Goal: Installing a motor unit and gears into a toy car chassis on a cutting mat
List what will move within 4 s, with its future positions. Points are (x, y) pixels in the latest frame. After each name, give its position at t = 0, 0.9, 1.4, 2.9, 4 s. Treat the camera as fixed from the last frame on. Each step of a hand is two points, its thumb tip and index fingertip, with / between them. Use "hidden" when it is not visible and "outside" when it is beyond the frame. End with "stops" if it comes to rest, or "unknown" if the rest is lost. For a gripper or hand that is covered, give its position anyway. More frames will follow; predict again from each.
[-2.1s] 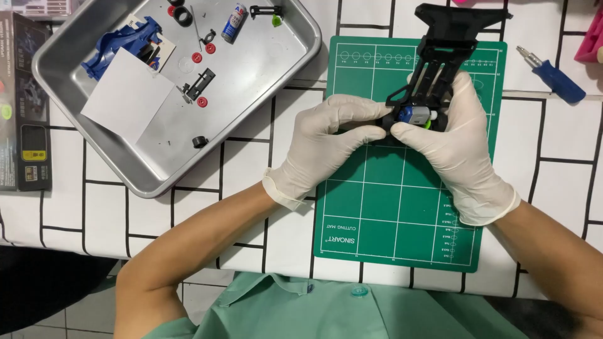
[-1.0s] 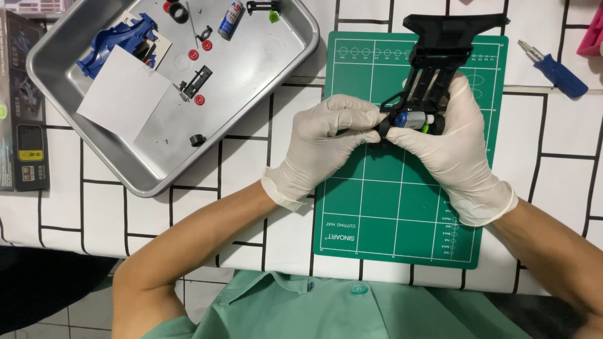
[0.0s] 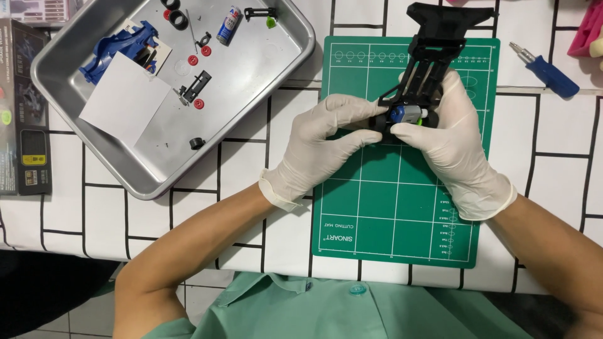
black toy car chassis with motor: (426, 73) (421, 83) (416, 74) (387, 88) (381, 93)
left hand: (380, 138)/(379, 108) (379, 145)/(375, 119) (369, 125)/(367, 99) (381, 125)/(376, 110) (378, 129)/(371, 121)
right hand: (390, 128)/(410, 75) (383, 129)/(406, 80) (381, 134)/(403, 74) (373, 142)/(384, 69) (399, 119)/(393, 69)

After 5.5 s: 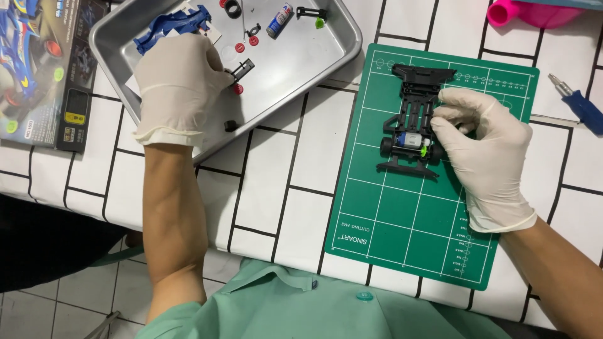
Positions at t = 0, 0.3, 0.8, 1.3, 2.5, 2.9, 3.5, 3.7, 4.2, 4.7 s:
left hand: (220, 81)/(222, 79) (222, 85)/(222, 77) (205, 78)/(222, 69) (305, 83)/(326, 66) (400, 106)/(410, 69) (402, 110)/(409, 74) (405, 111)/(412, 80) (407, 110)/(412, 84) (405, 110)/(411, 86) (412, 96)/(413, 77)
right hand: (437, 117)/(445, 92) (445, 110)/(449, 91) (450, 108)/(454, 92) (460, 105)/(467, 85) (434, 83)/(438, 86) (432, 80)/(429, 90) (429, 87)/(427, 92) (432, 86)/(428, 90) (431, 85)/(429, 77) (444, 77)/(442, 68)

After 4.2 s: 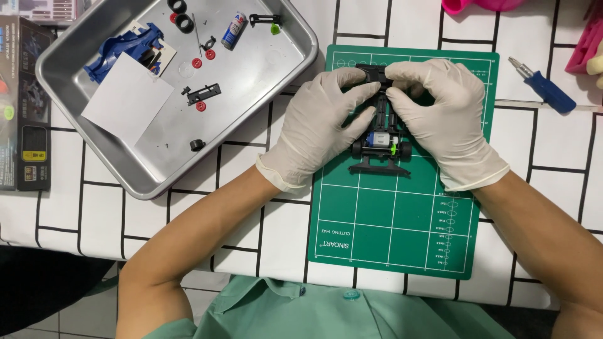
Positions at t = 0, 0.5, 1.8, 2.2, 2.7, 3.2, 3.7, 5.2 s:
tiny black plastic switch piece: (186, 90) (186, 90) hidden (346, 81) hidden hidden hidden hidden
left hand: (372, 110)/(374, 84) (373, 97)/(371, 78) (182, 74)/(200, 67) (343, 77)/(347, 71) (387, 86)/(389, 68) (390, 88)/(397, 71) (367, 82)/(374, 42) (374, 95)/(387, 45)
right hand: (394, 81)/(389, 75) (404, 74)/(401, 64) (425, 67)/(434, 34) (415, 78)/(418, 65) (400, 87)/(417, 53) (404, 85)/(421, 45) (412, 78)/(428, 38) (406, 81)/(409, 51)

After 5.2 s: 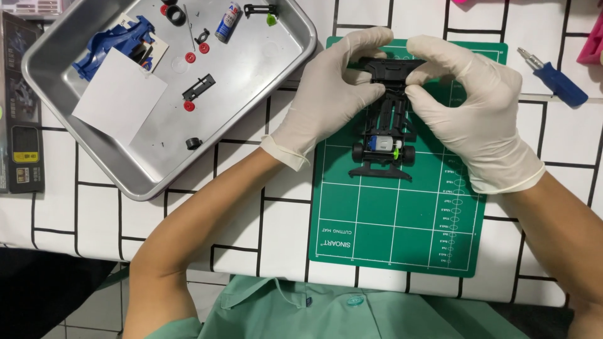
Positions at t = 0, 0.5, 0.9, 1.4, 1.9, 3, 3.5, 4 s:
black toy car chassis with motor: (388, 118) (388, 126) (387, 126) (387, 128) (388, 130) (390, 131) stops
left hand: (376, 90)/(391, 37) (381, 99)/(396, 60) (381, 102)/(399, 66) (381, 105)/(402, 71) (382, 106)/(400, 77) stops
right hand: (411, 76)/(415, 44) (408, 82)/(397, 59) (416, 83)/(394, 59) (427, 81)/(394, 62) (416, 83)/(392, 72) (403, 85)/(396, 80) stops

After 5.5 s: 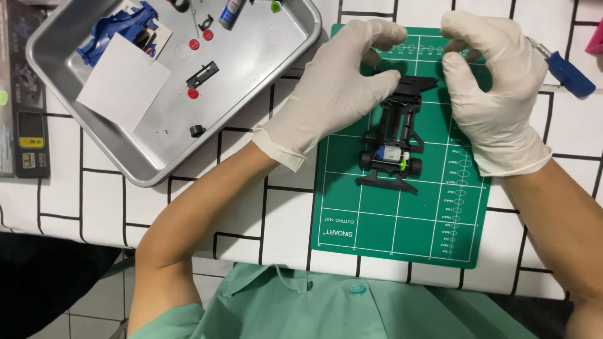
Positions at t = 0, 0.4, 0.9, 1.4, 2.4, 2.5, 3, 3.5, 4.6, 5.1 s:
black rectangular plastic cover: (203, 74) (203, 75) (204, 75) (211, 58) (409, 65) (418, 72) (437, 91) (437, 86) (410, 89) (407, 90)
left hand: (393, 79)/(401, 35) (311, 45)/(314, 45) (192, 71)/(205, 66) (194, 50)/(206, 43) (388, 62)/(391, 65) (399, 69)/(400, 73) (430, 86)/(427, 88) (434, 89)/(430, 94) (387, 97)/(398, 80) (384, 98)/(394, 90)
right hand: (451, 45)/(450, 24) (461, 53)/outside (450, 60)/outside (453, 59)/outside (438, 70)/(465, 57) (435, 74)/(456, 65) (434, 76)/(439, 82) (443, 76)/(449, 74) (422, 91)/(419, 96) (418, 92)/(415, 95)

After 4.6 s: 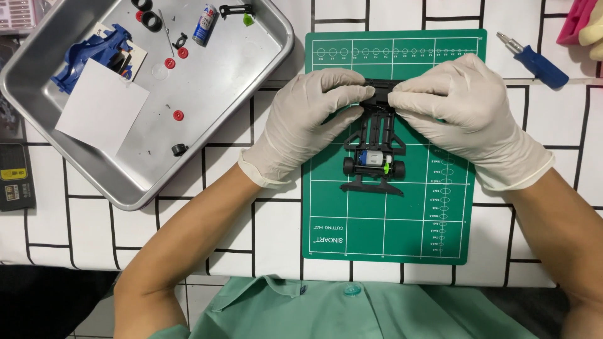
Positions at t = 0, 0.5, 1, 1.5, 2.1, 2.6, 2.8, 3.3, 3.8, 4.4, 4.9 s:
left hand: (361, 104)/(368, 87) (358, 104)/(366, 96) (362, 102)/(363, 97) (363, 103)/(366, 96) (362, 99)/(363, 98) (361, 100)/(365, 99) (362, 99)/(363, 98) (360, 94)/(354, 52) (366, 104)/(356, 77) (370, 111)/(364, 73) (371, 111)/(368, 78)
right hand: (392, 96)/(390, 100) (389, 97)/(387, 100) (403, 92)/(389, 102) (415, 89)/(389, 98) (411, 89)/(385, 98) (399, 87)/(387, 100) (404, 87)/(386, 100) (392, 97)/(397, 86) (394, 102)/(396, 82) (399, 99)/(406, 75) (397, 105)/(405, 77)

